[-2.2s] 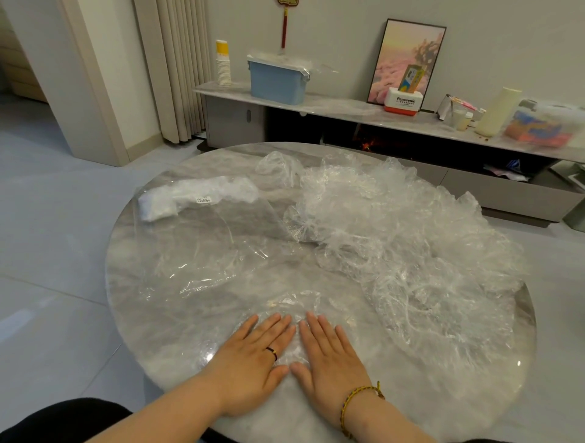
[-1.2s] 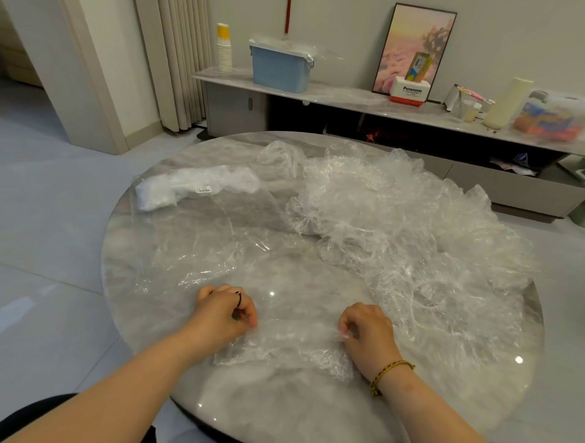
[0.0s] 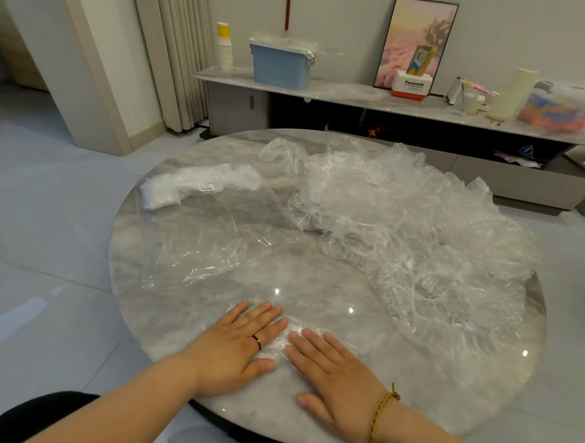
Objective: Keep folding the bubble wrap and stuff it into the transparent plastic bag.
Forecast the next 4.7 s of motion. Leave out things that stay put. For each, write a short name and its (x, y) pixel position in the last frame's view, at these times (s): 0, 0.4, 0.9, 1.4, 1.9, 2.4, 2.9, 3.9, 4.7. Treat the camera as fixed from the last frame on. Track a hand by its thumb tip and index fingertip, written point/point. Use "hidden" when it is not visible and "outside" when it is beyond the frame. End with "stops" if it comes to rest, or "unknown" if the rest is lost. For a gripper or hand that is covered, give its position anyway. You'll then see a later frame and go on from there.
clear crinkled plastic cover: (285, 340) (285, 345) (288, 349) (288, 330) (290, 325) (297, 333) (300, 326) (292, 325) (297, 312)
left hand: (273, 340)/(268, 325) (270, 340)/(273, 334) (272, 370)/(265, 381) (249, 326)/(291, 315) (279, 313)/(261, 336) (298, 330)/(297, 302) (295, 341)/(288, 324) (293, 315)/(283, 294) (284, 311)/(269, 299)
right hand: (297, 374)/(291, 321) (327, 346)/(321, 354) (320, 336)/(303, 320) (291, 361)/(289, 372) (299, 305)/(299, 320) (300, 311)/(301, 299) (303, 335)/(299, 324) (300, 327)/(295, 313) (298, 302)/(295, 305)

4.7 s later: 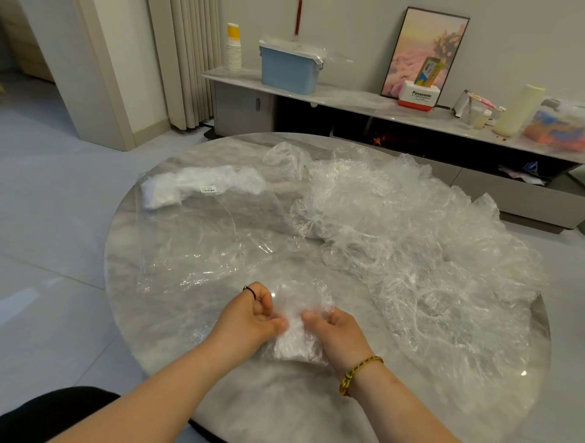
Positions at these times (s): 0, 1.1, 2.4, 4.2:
clear crinkled plastic cover: (296, 324) (307, 323) (247, 244) (268, 193)
transparent plastic bag with barcode label: (210, 226) (206, 227) (223, 239) (224, 230)
left hand: (283, 322)/(268, 309) (214, 276)/(210, 257) (206, 327)/(213, 237) (159, 279)/(207, 230)
right hand: (297, 313)/(294, 317) (322, 329)/(302, 270) (238, 248)/(237, 247) (261, 207)/(265, 199)

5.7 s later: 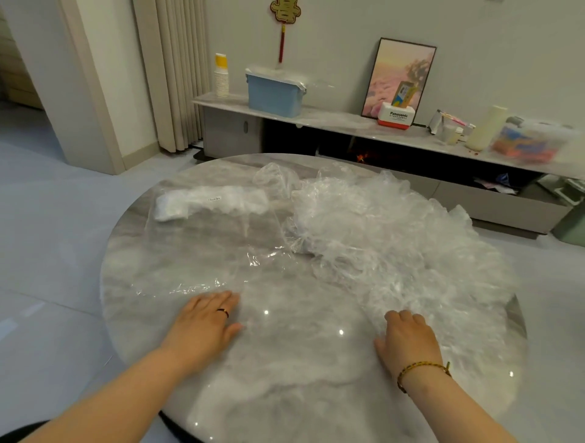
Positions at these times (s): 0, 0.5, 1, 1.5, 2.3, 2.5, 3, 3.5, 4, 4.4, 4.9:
clear crinkled plastic cover: (407, 315) (361, 330) (298, 349) (285, 344) (281, 342) (281, 343) (278, 343) (273, 353) (276, 363) (282, 364) (275, 372)
left hand: (246, 313)/(222, 327) (254, 340)/(265, 312) (230, 372)/(226, 393) (253, 329)/(252, 327) (272, 349)/(264, 357) (273, 355)/(262, 363) (254, 321)/(243, 278) (248, 330)/(260, 308) (226, 367)/(251, 369) (265, 422)/(267, 367) (255, 370)/(252, 376)
right hand: (374, 318)/(379, 306) (320, 352)/(314, 357) (314, 432)/(302, 388) (311, 345)/(314, 358) (290, 343)/(290, 345) (286, 351)/(295, 342) (304, 328)/(318, 285) (308, 323)/(317, 285) (326, 345)/(310, 331) (319, 358)/(302, 342) (299, 408)/(297, 415)

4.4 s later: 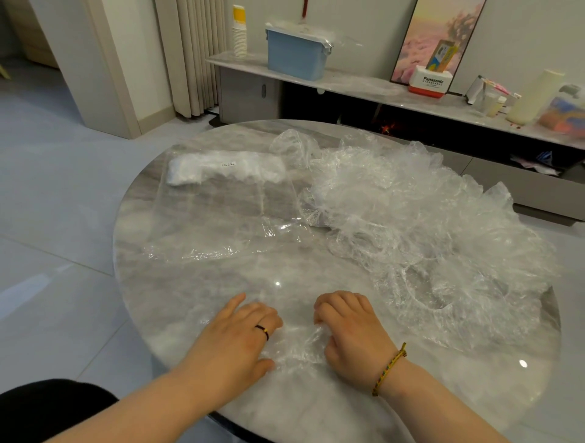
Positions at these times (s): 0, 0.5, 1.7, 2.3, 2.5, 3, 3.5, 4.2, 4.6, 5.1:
clear crinkled plastic cover: (294, 340) (287, 347) (298, 342) (316, 334) (325, 336) (305, 328) (303, 329) (288, 331) (288, 326) (286, 324)
left hand: (275, 395)/(278, 341) (266, 344)/(262, 348) (263, 316)/(260, 297) (264, 326)/(256, 330) (259, 325)/(252, 338) (276, 360)/(281, 315) (294, 331)/(294, 314) (288, 331)/(272, 333) (284, 326)/(265, 335) (288, 359)/(260, 330)
right hand: (333, 337)/(316, 320) (310, 386)/(307, 392) (345, 320)/(345, 280) (273, 385)/(279, 331) (275, 373)/(272, 340) (286, 327)/(281, 339) (309, 307)/(318, 325) (297, 315)/(298, 279) (306, 322)/(300, 271) (293, 303)/(304, 268)

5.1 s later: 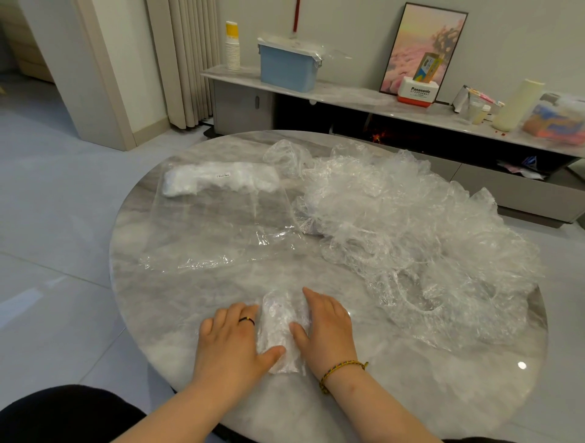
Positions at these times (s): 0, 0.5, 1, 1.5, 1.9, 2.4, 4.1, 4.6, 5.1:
clear crinkled plastic cover: (282, 331) (273, 333) (267, 334) (292, 318) (292, 316) (258, 287) hidden (286, 210) (287, 211)
transparent plastic bag with barcode label: (221, 216) (221, 216) (221, 216) (221, 216) (222, 214) (229, 236) (249, 261) (245, 263) (244, 260)
left hand: (284, 365)/(256, 337) (255, 316)/(260, 311) (259, 310)/(253, 283) (223, 254)/(220, 263) (210, 261)/(199, 239) (212, 326)/(215, 246) (271, 184)/(267, 187) (279, 195)/(275, 200) (274, 193)/(274, 195)
right hand: (287, 310)/(298, 275) (292, 312)/(289, 252) (251, 332)/(261, 319) (289, 298)/(309, 314) (288, 296)/(295, 309) (256, 272)/(264, 282) unknown

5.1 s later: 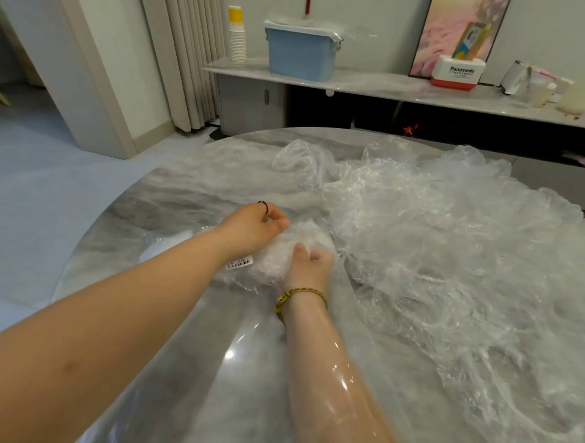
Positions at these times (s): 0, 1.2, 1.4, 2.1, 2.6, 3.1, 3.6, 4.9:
clear crinkled plastic cover: (306, 244) (312, 252) (313, 254) (308, 262) hidden hidden hidden hidden
transparent plastic bag with barcode label: (247, 320) (246, 336) (242, 332) (228, 346) (192, 434) (114, 322) (118, 311) (143, 314)
left hand: (287, 219)/(287, 221) (255, 241)/(252, 225) (263, 249)/(265, 224) (233, 238)/(228, 209) (164, 388)/(174, 319) outside/(157, 325) (162, 352)/(161, 303) outside

